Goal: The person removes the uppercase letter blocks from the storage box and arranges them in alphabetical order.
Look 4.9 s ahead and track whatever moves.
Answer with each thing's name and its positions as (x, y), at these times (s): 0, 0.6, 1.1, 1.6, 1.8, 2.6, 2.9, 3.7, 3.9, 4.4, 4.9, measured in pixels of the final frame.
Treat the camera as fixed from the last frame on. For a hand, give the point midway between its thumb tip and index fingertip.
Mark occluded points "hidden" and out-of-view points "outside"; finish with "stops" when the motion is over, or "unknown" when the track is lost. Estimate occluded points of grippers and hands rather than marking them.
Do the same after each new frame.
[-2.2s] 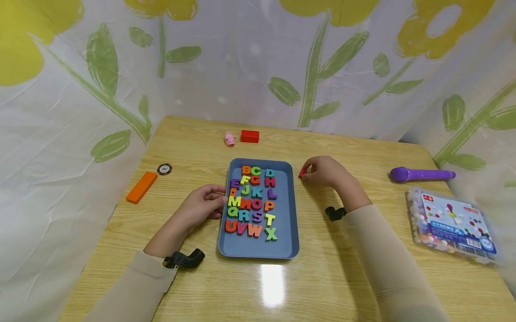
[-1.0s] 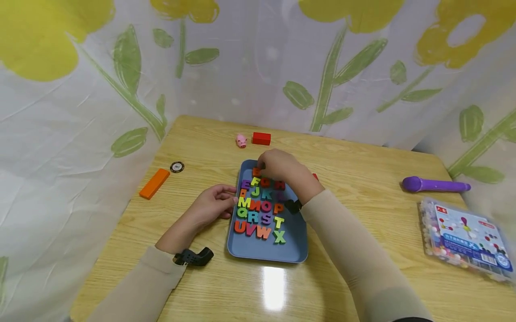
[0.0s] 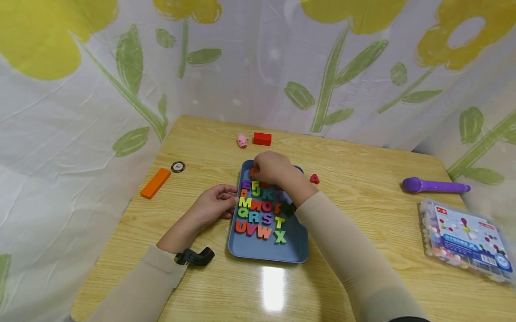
orange letter B block: (253, 172) (316, 160) (325, 177) stops
green letter C block: hidden (267, 173) (267, 173) (267, 173) (267, 173) (267, 173) (267, 173) (268, 174) (268, 174) (308, 160) (339, 179)
right hand: (249, 176) (307, 163) (318, 178) (318, 179) (320, 173) (263, 172) (261, 170) (261, 176) (262, 176) (301, 161) (332, 178)

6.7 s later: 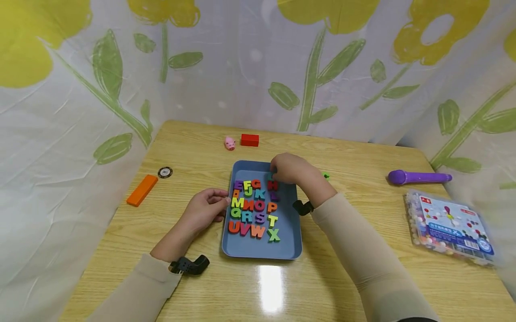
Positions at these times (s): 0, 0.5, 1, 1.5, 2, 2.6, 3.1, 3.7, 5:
teal letter D block: (271, 175) (271, 175) (269, 174) (286, 163) (339, 175) stops
purple letter E block: (238, 185) (238, 185) (238, 185) (238, 185) (238, 185) (238, 185) (238, 185) (238, 185) (245, 172)
right hand: (266, 176) (267, 178) (266, 178) (281, 165) (330, 174) (328, 178) (328, 177) (252, 169) (241, 172)

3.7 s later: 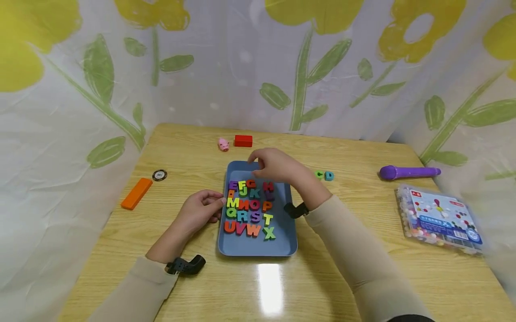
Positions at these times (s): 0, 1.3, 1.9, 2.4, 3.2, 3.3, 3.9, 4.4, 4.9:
purple letter E block: (233, 185) (239, 172) (298, 176) (297, 186) stops
right hand: (246, 168) (235, 172) (295, 176) (295, 186) (292, 187) (293, 186) (252, 168) (236, 183) (235, 182)

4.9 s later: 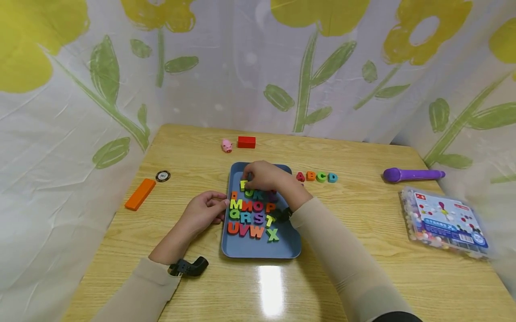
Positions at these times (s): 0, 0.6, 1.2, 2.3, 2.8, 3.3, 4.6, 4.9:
yellow letter F block: (244, 185) (288, 170) (312, 188) hidden hidden (313, 188) stops
red-orange letter G block: (254, 185) (254, 185) (254, 185) (254, 185) (253, 184) (251, 183) (324, 190) (324, 190)
right hand: (238, 184) (283, 171) (308, 186) (254, 170) (248, 183) (246, 184) (317, 190) (317, 190)

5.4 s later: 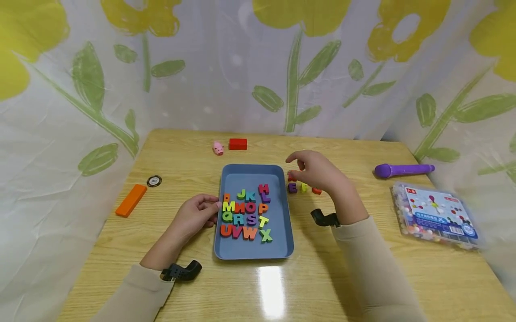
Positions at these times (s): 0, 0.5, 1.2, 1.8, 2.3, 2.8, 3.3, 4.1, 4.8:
crimson letter H block: (264, 189) (264, 189) (263, 188) (298, 170) (331, 188) stops
right hand: (280, 169) (255, 179) (260, 189) (294, 171) (326, 188) (324, 189) (312, 177) (221, 193) (222, 195)

